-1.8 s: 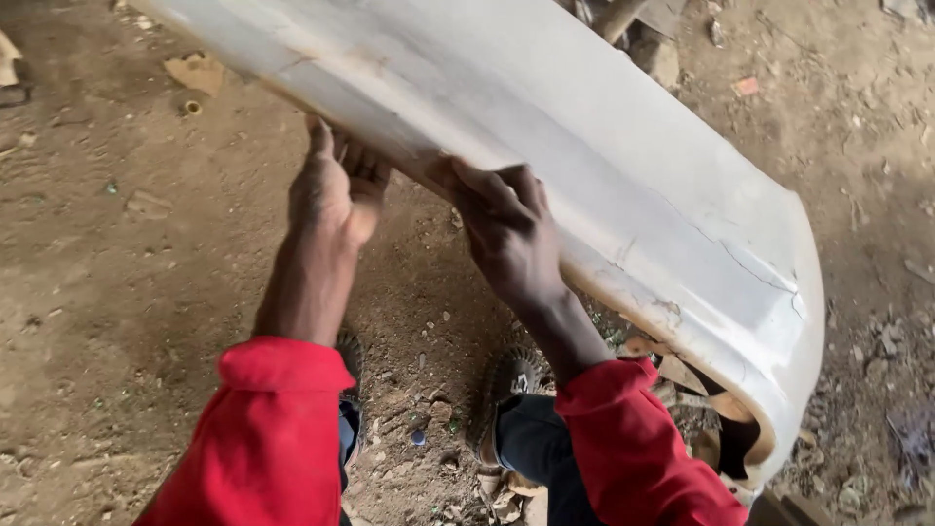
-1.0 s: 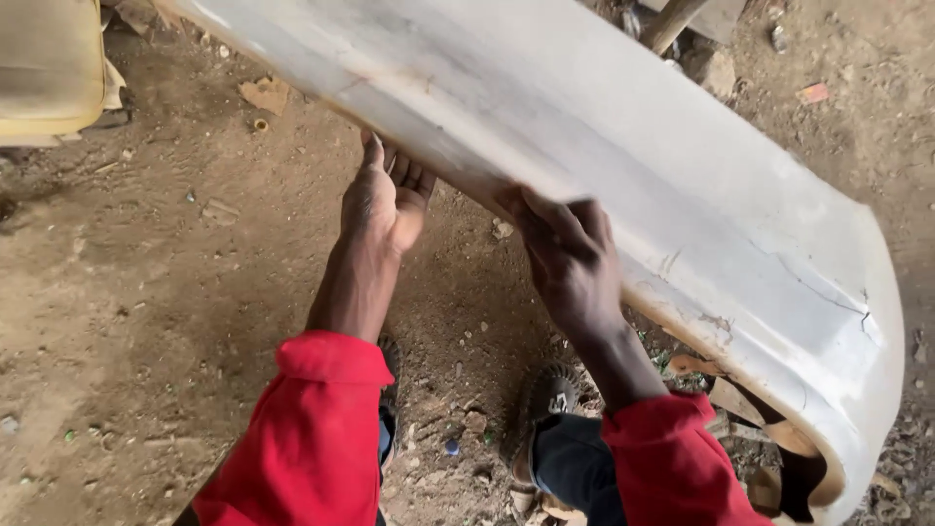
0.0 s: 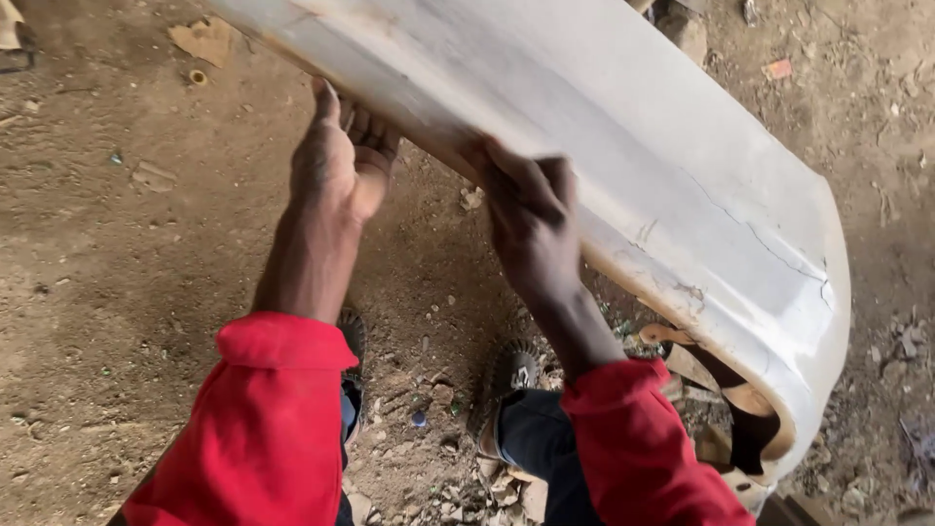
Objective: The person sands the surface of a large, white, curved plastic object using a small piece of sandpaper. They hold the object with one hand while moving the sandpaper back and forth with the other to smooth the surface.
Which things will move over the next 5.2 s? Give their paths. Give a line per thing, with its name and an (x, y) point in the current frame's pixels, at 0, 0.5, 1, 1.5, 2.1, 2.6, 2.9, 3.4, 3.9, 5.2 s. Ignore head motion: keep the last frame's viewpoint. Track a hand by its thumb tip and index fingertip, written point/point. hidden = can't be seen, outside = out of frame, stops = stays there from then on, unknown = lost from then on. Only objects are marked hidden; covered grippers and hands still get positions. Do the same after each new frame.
white plastic car bumper: (592, 131) (572, 124) (581, 120) (576, 119) (573, 118) (574, 119) (571, 117) (581, 109) (578, 111) (583, 122)
small piece of sandpaper: (473, 148) (500, 175) (509, 172) (469, 139) (465, 129) (442, 114) (516, 177) (474, 132) (442, 114) (454, 127)
left hand: (316, 83)/(359, 83) (311, 81)/(349, 75) (313, 79)/(350, 81) (315, 82)/(347, 87) (307, 76)/(341, 88) (306, 75)/(347, 80) (309, 76)/(335, 94) (313, 72)/(350, 76) (308, 72)/(339, 84) (303, 63)/(346, 92)
right hand: (484, 170)/(471, 146) (507, 208)/(514, 184) (525, 201)/(518, 174) (482, 170)/(486, 139) (478, 163)/(469, 131) (451, 143)/(451, 113) (534, 208)/(524, 179) (486, 164)/(477, 131) (452, 150)/(454, 121) (470, 152)/(460, 140)

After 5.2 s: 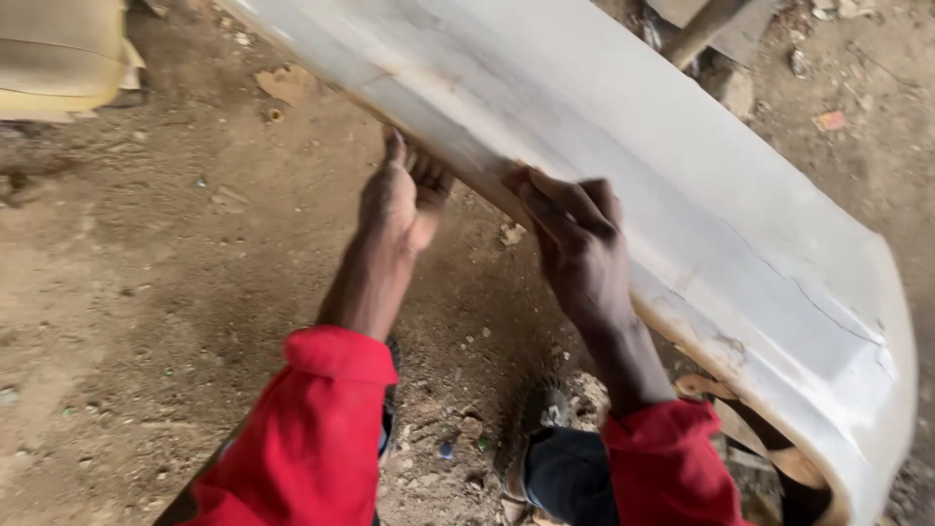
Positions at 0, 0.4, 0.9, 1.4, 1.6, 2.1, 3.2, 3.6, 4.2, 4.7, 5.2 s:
white plastic car bumper: (636, 175) (608, 154) (605, 156) (626, 155) (617, 159) (630, 149) (687, 134) (692, 133) (697, 135) (685, 123) (670, 109)
small piece of sandpaper: (514, 177) (534, 191) (575, 222) (560, 214) (569, 218) (597, 231) (627, 192) (617, 198) (613, 163) (619, 163) (601, 147)
left hand: (384, 115)/(417, 139) (383, 119)/(422, 129) (394, 126)/(423, 122) (376, 119)/(414, 130) (374, 119)/(414, 127) (379, 124)/(412, 136) (526, 139)/(530, 148) (518, 145)/(538, 139) (528, 134)/(545, 132) (539, 131)/(549, 129) (535, 128)/(549, 131)
right hand: (527, 199)/(519, 188) (545, 214)/(535, 202) (580, 254)/(578, 234) (580, 240)/(566, 226) (585, 247)/(573, 233) (613, 261)/(599, 247) (638, 222)/(634, 207) (639, 226)/(628, 211) (616, 191)/(627, 165) (634, 194)/(621, 180) (619, 175)/(608, 158)

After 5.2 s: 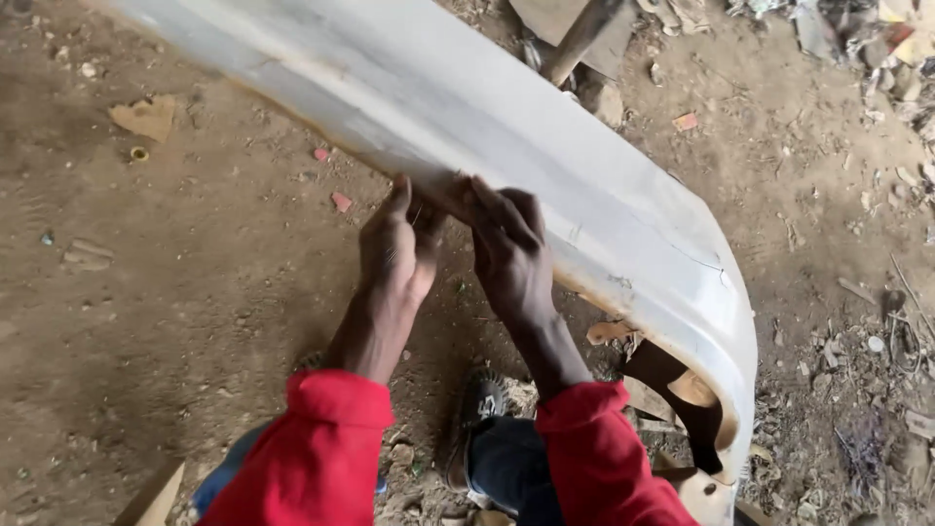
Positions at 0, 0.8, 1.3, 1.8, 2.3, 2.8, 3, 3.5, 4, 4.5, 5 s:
white plastic car bumper: (519, 146) (523, 157) (519, 159) (518, 165) (527, 167) (519, 169) (527, 169) (527, 170) (519, 171) (516, 168) (533, 167)
small piece of sandpaper: (460, 187) (513, 233) (486, 224) (450, 199) (430, 189) (433, 206) (447, 204) (446, 200) (457, 205) (491, 225) (514, 235)
right hand: (481, 211)/(468, 197) (531, 252)/(519, 240) (504, 244)/(494, 236) (470, 219)/(457, 211) (447, 206)/(435, 199) (447, 219)/(440, 217) (464, 221)/(457, 220) (463, 216)/(454, 210) (477, 224)/(465, 214) (507, 241)/(499, 238) (523, 256)/(513, 249)

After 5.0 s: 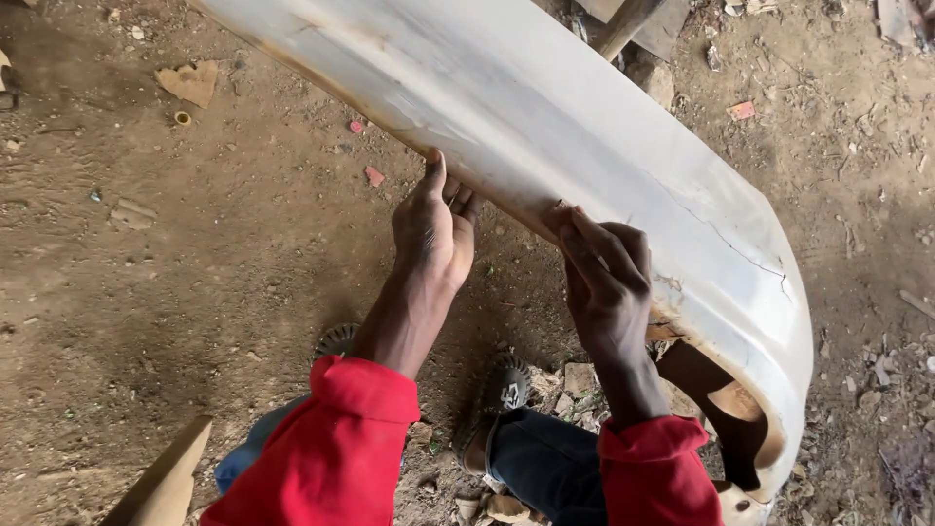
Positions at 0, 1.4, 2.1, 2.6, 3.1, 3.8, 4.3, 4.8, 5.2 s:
white plastic car bumper: (584, 143) (598, 131) (578, 122) (586, 121) (580, 132) (567, 139) (577, 143) (582, 149) (586, 142)
small piece of sandpaper: (558, 215) (532, 169) (498, 160) (537, 183) (574, 220) (525, 192) (558, 210) (522, 187) (527, 183)
left hand: (434, 150)/(451, 157) (439, 131)/(458, 143) (425, 143)/(442, 148) (427, 144)/(445, 157) (430, 147)/(448, 160) (422, 143)/(442, 162) (423, 152)/(439, 170) (431, 152)/(451, 167) (428, 145)/(445, 165)
right hand: (566, 239)/(556, 230) (548, 197)/(540, 183) (515, 184)/(505, 171) (549, 210)/(541, 197) (585, 246)/(576, 233) (538, 216)/(529, 204) (572, 237)/(564, 225) (531, 213)/(524, 199) (540, 209)/(531, 196)

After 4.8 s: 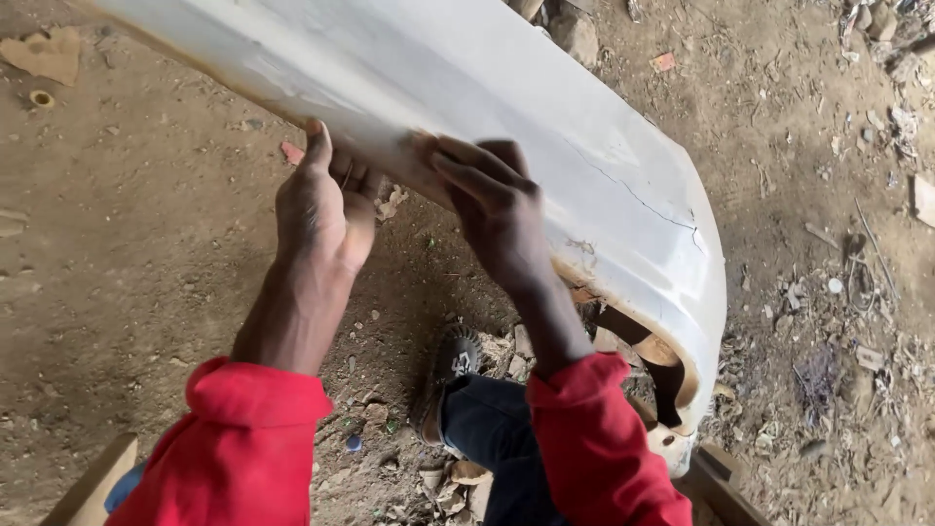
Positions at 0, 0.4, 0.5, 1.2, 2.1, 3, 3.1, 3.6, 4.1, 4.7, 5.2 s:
white plastic car bumper: (482, 99) (486, 91) (484, 88) (484, 91) (491, 80) (492, 77) (489, 74) (493, 80) (491, 82) (490, 84) (495, 94)
small piece of sandpaper: (421, 145) (426, 140) (390, 122) (393, 122) (476, 174) (518, 155) (492, 161) (468, 166) (458, 163) (449, 185) (464, 171)
left hand: (314, 111)/(344, 128) (311, 104)/(337, 127) (311, 109)/(340, 132) (306, 113)/(338, 131) (317, 99)/(336, 111) (326, 111)/(315, 125) (317, 105)/(328, 116) (317, 110)/(318, 117) (315, 101)/(323, 119) (322, 105)/(336, 125) (311, 109)/(339, 118)
right hand: (435, 173)/(425, 158) (444, 168)/(432, 154) (411, 152)/(397, 138) (409, 151)/(396, 134) (463, 186)/(483, 151) (527, 165)/(526, 158) (498, 175)/(491, 168) (473, 186)/(467, 163) (477, 190)/(466, 163) (458, 198)/(455, 185) (477, 195)/(472, 179)

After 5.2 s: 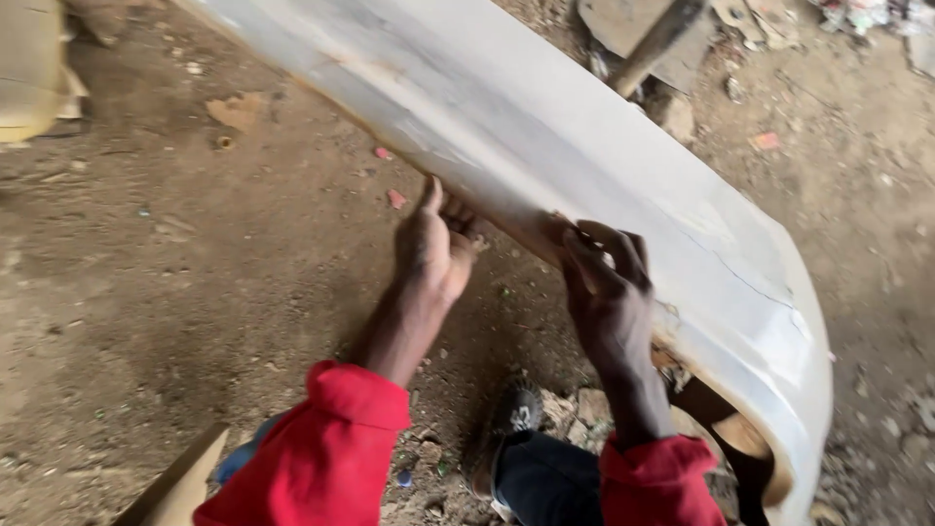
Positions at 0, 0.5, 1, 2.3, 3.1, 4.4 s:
white plastic car bumper: (592, 164) (600, 170) (598, 167) (608, 176) stops
small piece of sandpaper: (557, 228) (541, 216) (570, 231) (529, 197) (548, 220) (564, 221)
right hand: (565, 250)/(564, 236) (554, 241)/(549, 232) (581, 251)/(578, 242) (536, 219)/(533, 206) (560, 244)/(553, 234) (574, 246)/(564, 231)

